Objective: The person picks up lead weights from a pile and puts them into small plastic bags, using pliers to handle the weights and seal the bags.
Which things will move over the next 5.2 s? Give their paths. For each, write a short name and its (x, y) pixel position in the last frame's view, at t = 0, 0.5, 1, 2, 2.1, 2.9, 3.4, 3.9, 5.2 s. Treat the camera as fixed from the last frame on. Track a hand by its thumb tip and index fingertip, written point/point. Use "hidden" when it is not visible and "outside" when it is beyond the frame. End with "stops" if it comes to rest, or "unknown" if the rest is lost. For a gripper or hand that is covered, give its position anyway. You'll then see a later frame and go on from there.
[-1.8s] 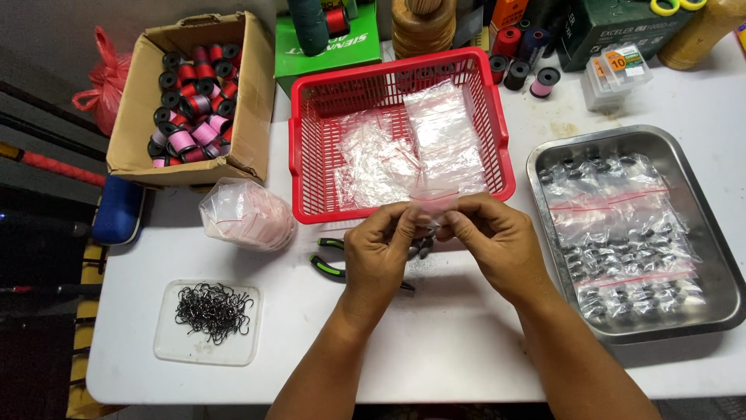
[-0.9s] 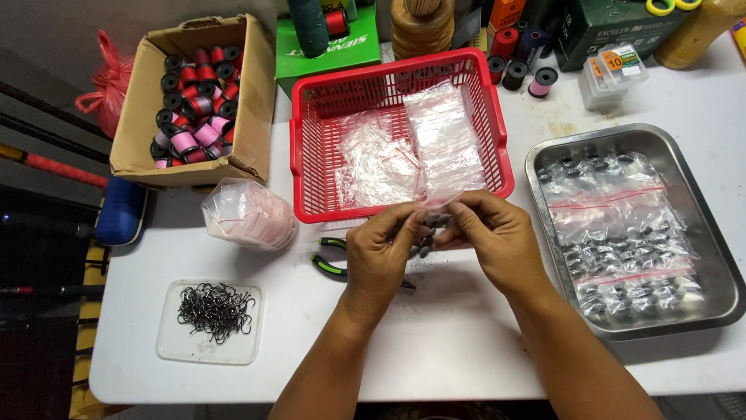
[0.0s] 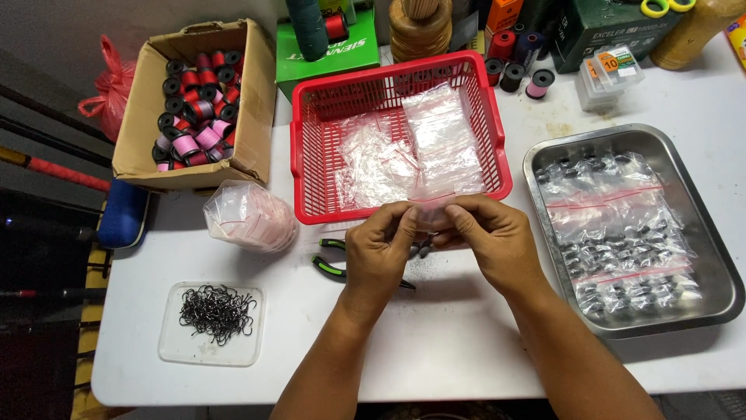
small clear zip bag with lead weights: (431, 212) (431, 212) (432, 210) (432, 214) (431, 215) (430, 221) (430, 217) (437, 224) (440, 225)
left hand: (417, 207)/(426, 208) (415, 208)/(424, 211) (429, 219)/(428, 201) (419, 208)/(427, 208) (418, 208)/(426, 207) (420, 215)/(425, 209) (427, 215)/(433, 208) (431, 221)/(437, 212) (431, 222)/(438, 216)

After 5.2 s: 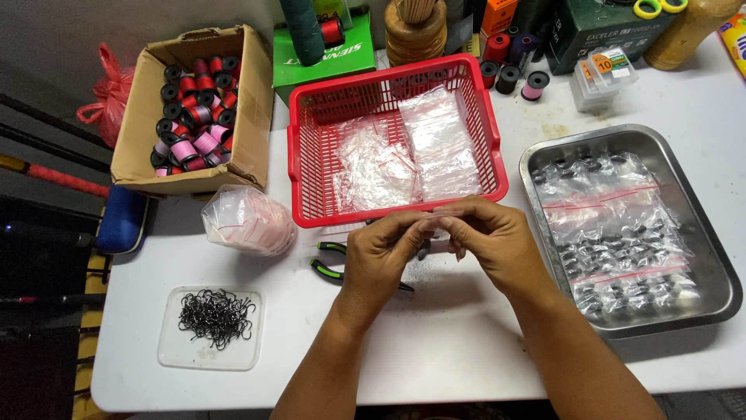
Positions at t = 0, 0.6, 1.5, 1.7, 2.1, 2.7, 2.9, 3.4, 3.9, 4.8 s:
small clear zip bag with lead weights: (437, 226) (434, 225) (436, 214) (428, 208) (428, 217) (436, 230) stops
left hand: (428, 224)/(435, 218) (421, 216)/(427, 209) (411, 213)/(416, 207) (422, 218)/(425, 201) (419, 225)/(408, 195) (432, 226)/(432, 224) (430, 225)/(430, 226) (428, 223)/(428, 223) (424, 222)/(428, 221) (434, 227)/(432, 228)
right hand: (440, 220)/(435, 213) (442, 219)/(432, 211) (462, 204)/(466, 188) (435, 221)/(435, 203) (442, 218)/(434, 209) (432, 228)/(429, 219) (431, 228)/(427, 219) (435, 225)/(429, 219) (442, 224)/(429, 219) (433, 226)/(428, 215)

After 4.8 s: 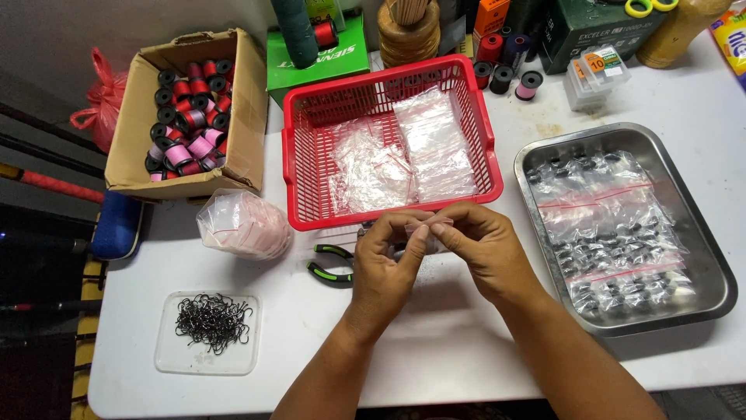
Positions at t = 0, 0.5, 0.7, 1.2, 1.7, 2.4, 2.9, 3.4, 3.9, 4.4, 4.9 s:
small clear zip bag with lead weights: (430, 231) (433, 229) (436, 232) (432, 228) (434, 226) (430, 227) (420, 232) (423, 230) (430, 226) (431, 229) (433, 216)
left hand: (429, 228)/(428, 228) (425, 227)/(427, 231) (422, 224)/(424, 230) (426, 225)/(428, 230) (419, 221)/(422, 227) (419, 224)/(421, 229) (431, 228)/(421, 227) (426, 226)/(421, 226) (418, 222)/(431, 217) (426, 228)/(425, 223) (419, 225)/(416, 207)
right hand: (428, 227)/(423, 216) (439, 222)/(430, 218) (444, 217)/(427, 217) (430, 226)/(426, 218) (435, 223)/(422, 214) (439, 218)/(425, 212) (435, 222)/(420, 217) (434, 222)/(420, 214) (444, 215)/(430, 208) (432, 223)/(420, 215) (449, 210)/(440, 198)

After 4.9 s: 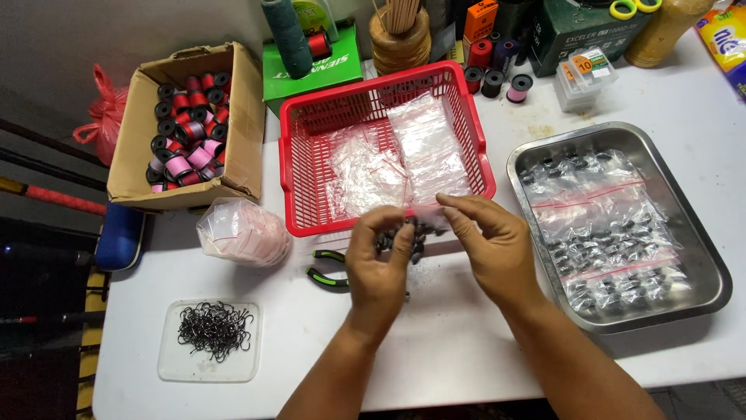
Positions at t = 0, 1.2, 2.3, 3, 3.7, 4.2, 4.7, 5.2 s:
small clear zip bag with lead weights: (427, 218) (427, 233) (427, 234) (424, 236) (421, 239) (424, 237) (424, 229) (427, 232)
left hand: (413, 227)/(410, 209) (419, 230)/(420, 227) (413, 230)/(414, 230) (412, 232)/(414, 232) (420, 234)/(410, 231) (420, 235)/(416, 232) (414, 230)/(417, 226) (415, 231)/(419, 221)
right hand: (442, 212)/(433, 200) (423, 235)/(420, 225) (433, 224)/(419, 220) (430, 230)/(418, 227) (426, 232)/(409, 232) (433, 230)/(413, 229) stops

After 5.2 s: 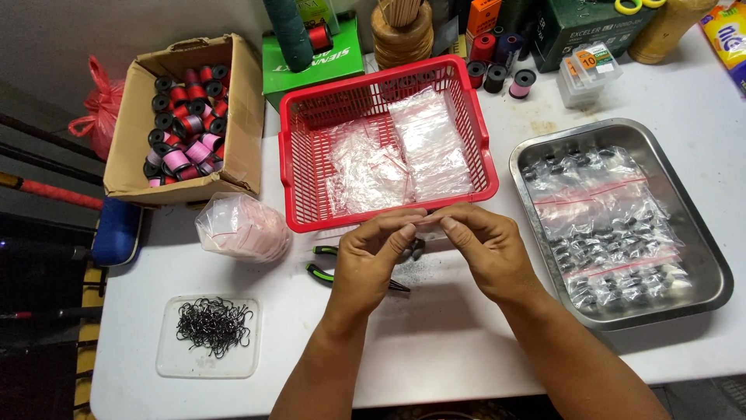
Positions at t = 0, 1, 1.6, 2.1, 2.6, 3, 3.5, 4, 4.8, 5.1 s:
small clear zip bag with lead weights: (430, 228) (434, 231) (424, 218) (421, 218) (418, 221) (418, 222) (418, 136) hidden hidden hidden
left hand: (418, 227)/(422, 217) (422, 231)/(422, 221) (413, 231)/(388, 187) (436, 237)/(431, 221) (434, 238)/(431, 222) (435, 244)/(434, 221) (486, 351)/(488, 331) (484, 344)/(483, 327) (482, 340)/(483, 323) (481, 340)/(483, 321)
right hand: (439, 220)/(419, 220) (432, 239)/(424, 222) (436, 221)/(437, 221) (434, 227)/(428, 225) (433, 220)/(437, 212) (422, 202)/(433, 202) (460, 150)/(440, 165) (440, 209)/(448, 219) (471, 168)/(463, 175) (468, 171)/(464, 181)

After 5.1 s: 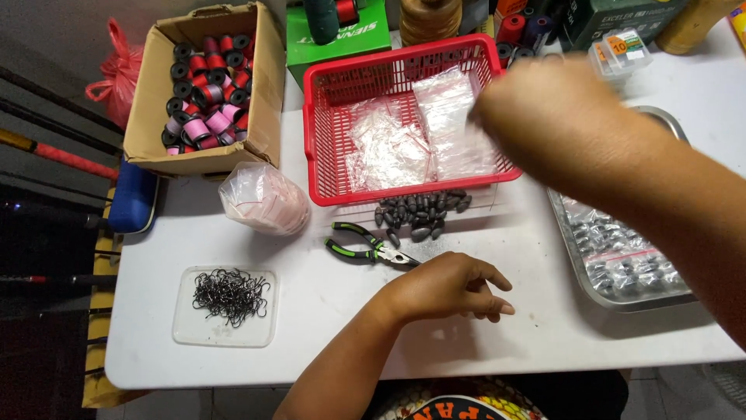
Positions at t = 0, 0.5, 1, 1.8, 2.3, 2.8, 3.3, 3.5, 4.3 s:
small clear zip bag with lead weights: hidden (452, 196) (453, 203) (447, 190) (447, 195) (449, 188) (486, 196) (559, 175) (715, 170)
left hand: (510, 313)/(508, 297) (507, 312)/(507, 295) (508, 310)/(507, 293) (471, 217)/(458, 169) (463, 207)/(463, 204) (461, 207)/(444, 176) (478, 217)/(469, 196) (491, 227)/(484, 203) (596, 359)/(586, 348)
right hand: (509, 144)/(504, 154) (477, 198)/(476, 209) (478, 187)/(478, 205) (466, 181)/(469, 191) (460, 191)/(471, 198) (464, 190)/(474, 190) (508, 191)/(503, 198) (567, 183)/(559, 180) (726, 167)/(717, 167)

